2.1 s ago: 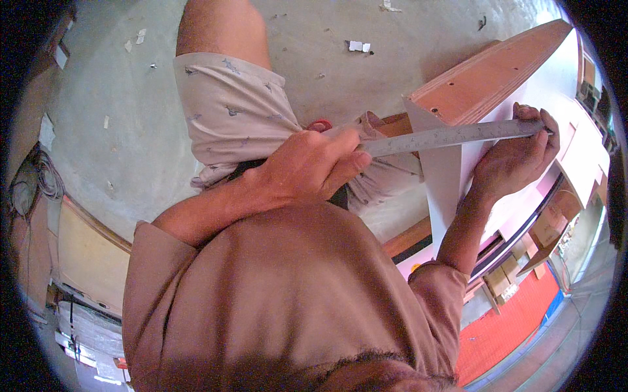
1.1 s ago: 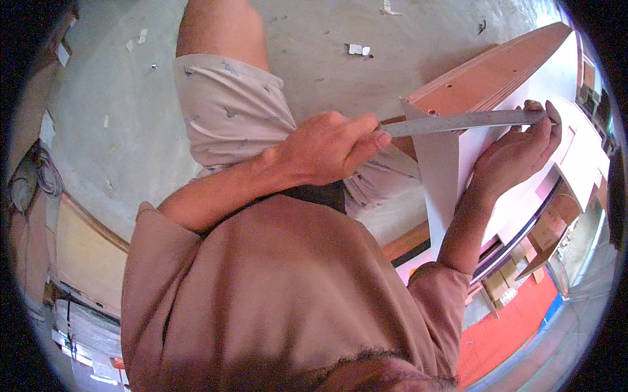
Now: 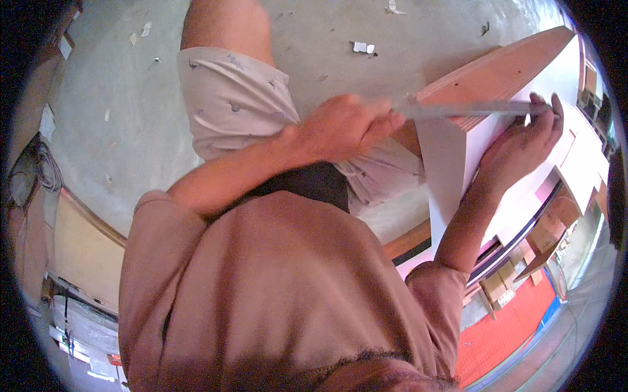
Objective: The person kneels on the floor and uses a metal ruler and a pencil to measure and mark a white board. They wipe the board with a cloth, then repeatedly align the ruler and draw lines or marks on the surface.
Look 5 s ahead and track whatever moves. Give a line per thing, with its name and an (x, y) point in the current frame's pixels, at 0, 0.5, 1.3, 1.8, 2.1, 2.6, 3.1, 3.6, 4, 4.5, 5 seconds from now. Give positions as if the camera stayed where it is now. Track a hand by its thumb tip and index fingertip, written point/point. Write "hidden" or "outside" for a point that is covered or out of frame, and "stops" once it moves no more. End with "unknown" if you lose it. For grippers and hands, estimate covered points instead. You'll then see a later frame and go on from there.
metal ruler: (463, 109) (462, 103) (458, 97) (454, 83) (422, 92) (413, 135) (418, 143) (417, 143) (409, 139) (411, 133) (427, 137)
left hand: (395, 127)/(377, 123) (393, 117)/(377, 113) (398, 107)/(375, 105) (390, 93)/(376, 93) (366, 121)/(346, 137) (403, 167)/(393, 195) (418, 179)/(410, 201) (417, 186)/(401, 208) (405, 177)/(393, 199) (414, 154)/(401, 183) (438, 164)/(425, 203)
right hand: (551, 116)/(554, 100) (547, 108)/(549, 92) (544, 104)/(546, 88) (526, 84)/(536, 73) (505, 76)/(510, 62) (477, 87)/(459, 76) (473, 90)/(456, 79) (469, 90)/(457, 81) (468, 88)/(456, 78) (470, 84)/(453, 72) (470, 84)/(458, 77)

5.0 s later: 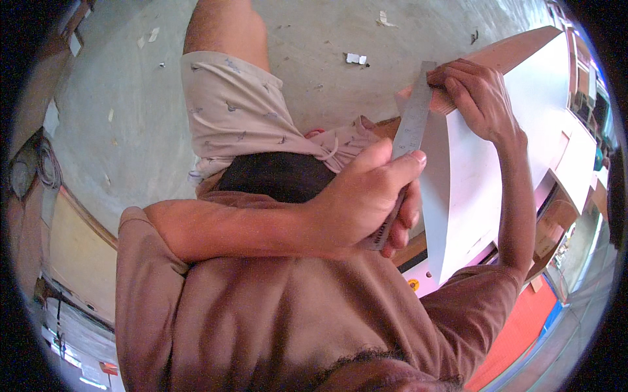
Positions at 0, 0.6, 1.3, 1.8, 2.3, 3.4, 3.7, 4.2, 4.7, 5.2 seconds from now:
metal ruler: (411, 129) (430, 124) (419, 128) (431, 126) (339, 52) (284, 34) (279, 12) outside (302, 1) (295, 11)
left hand: (419, 147)/(410, 185) (449, 140)/(444, 187) (448, 136)/(434, 196) (451, 136)/(435, 193) (329, 54)/(334, 83) (285, 40)/(284, 49) (287, 34)/(281, 46) (310, 13)/(302, 16) (306, 23)/(296, 23) (296, 33)/(289, 33)
right hand: (450, 80)/(440, 77) (450, 77)/(448, 76) (447, 76)/(442, 66) (446, 76)/(441, 68) (459, 88)/(456, 65) (426, 138)/(471, 117) (317, 131)/(345, 61) (494, 92)/(514, 94) (508, 83)/(527, 89) outside

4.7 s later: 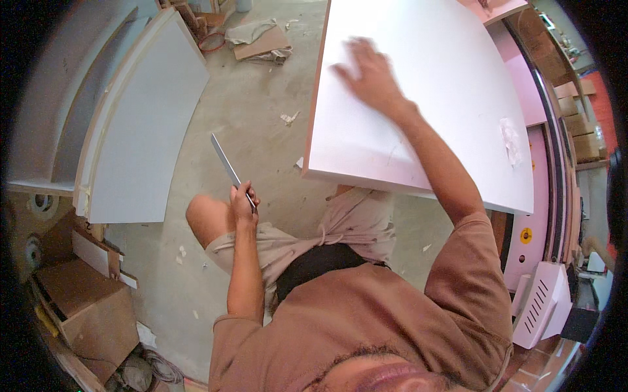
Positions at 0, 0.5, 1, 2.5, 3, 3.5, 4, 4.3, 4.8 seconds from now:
metal ruler: (232, 172) (235, 180) (244, 171) (409, 157) (402, 182) (413, 169) (409, 164) (419, 166) (419, 174)
left hand: (247, 181)/(244, 185) (249, 190)/(247, 194) (256, 179)/(256, 185) (351, 125)/(364, 107) (374, 164)/(382, 145) (393, 150)/(400, 139) (382, 130)/(392, 123) (391, 134)/(399, 127) (397, 142)/(403, 135)
right hand: (339, 70)/(355, 45) (238, 108)/(237, 85) (373, 79)/(391, 60) (374, 162)/(371, 156) (463, 287)/(463, 276) (423, 203)/(439, 198) (423, 208)/(438, 213) (432, 208)/(449, 217) (432, 209)/(449, 218)

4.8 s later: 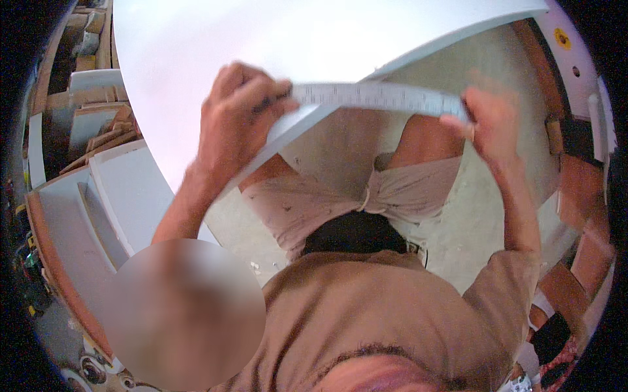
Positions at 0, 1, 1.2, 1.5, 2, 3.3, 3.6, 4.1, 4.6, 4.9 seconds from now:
metal ruler: (371, 95) (388, 84) (393, 64) (396, 59) (398, 73) (389, 92) (380, 79) (386, 61) (402, 83) (398, 69)
left hand: (293, 100)/(289, 83) (312, 94)/(312, 74) (310, 76)/(312, 57) (314, 71)/(314, 53) (321, 86)/(322, 68) (298, 105)/(298, 85) (300, 88)/(302, 69) (313, 76)/(314, 59) (334, 73)/(337, 55) (320, 83)/(327, 48)
right hand: (435, 116)/(470, 105) (452, 105)/(482, 97) (456, 89)/(484, 83) (459, 93)/(486, 85) (460, 101)/(487, 93) (453, 113)/(480, 105) (439, 100)/(471, 94) (445, 84)/(479, 81) (455, 95)/(484, 91) (471, 103)/(496, 104)

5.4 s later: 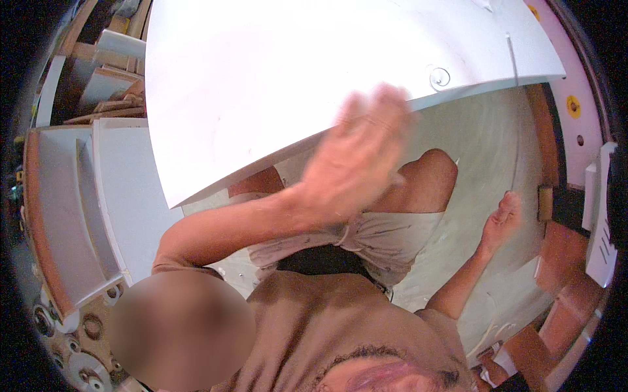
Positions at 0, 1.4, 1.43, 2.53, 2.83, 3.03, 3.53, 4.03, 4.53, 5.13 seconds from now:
metal ruler: (517, 122) (411, 127) (419, 128) (434, 113) (449, 116) (446, 117) (447, 102) (458, 113) (454, 89) (480, 103)
left hand: (397, 182)/(412, 117) (360, 93)/(374, 61) (355, 95)/(373, 65) (360, 93)/(369, 73) (381, 89)/(393, 71) (384, 91)/(395, 73) (376, 80)/(384, 63) (394, 95)/(412, 75) (392, 76)/(399, 59) (434, 79)/(444, 64)
right hand: (508, 194)/(501, 203) (464, 186)/(480, 190) (464, 184)/(481, 187) (478, 149)/(503, 152) (487, 164)/(512, 169) (488, 160)/(514, 164) (486, 138)/(513, 139) (496, 158)/(519, 159) (494, 121)/(516, 120) (511, 148)/(530, 152)

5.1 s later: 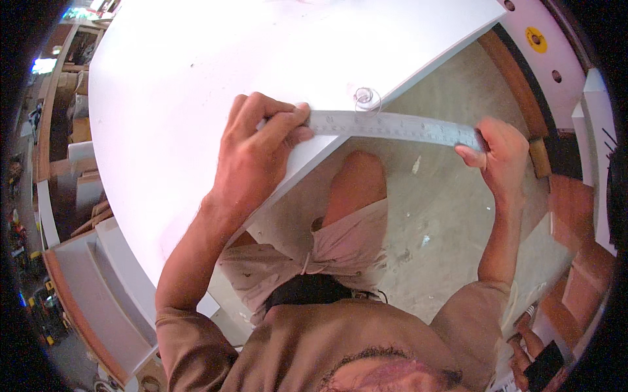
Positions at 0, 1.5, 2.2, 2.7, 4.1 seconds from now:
metal ruler: (383, 124) (403, 63) (474, 204) (475, 201) (440, 174)
left hand: (306, 133)/(308, 110) (323, 77)/(321, 62) (351, 85)/(359, 44) (360, 104)/(394, 82) (181, 137)/(167, 105)
right hand: (451, 154)/(485, 144) (458, 79)/(483, 70) (462, 242)/(452, 248) (470, 240)/(462, 251) (452, 261)/(480, 252)

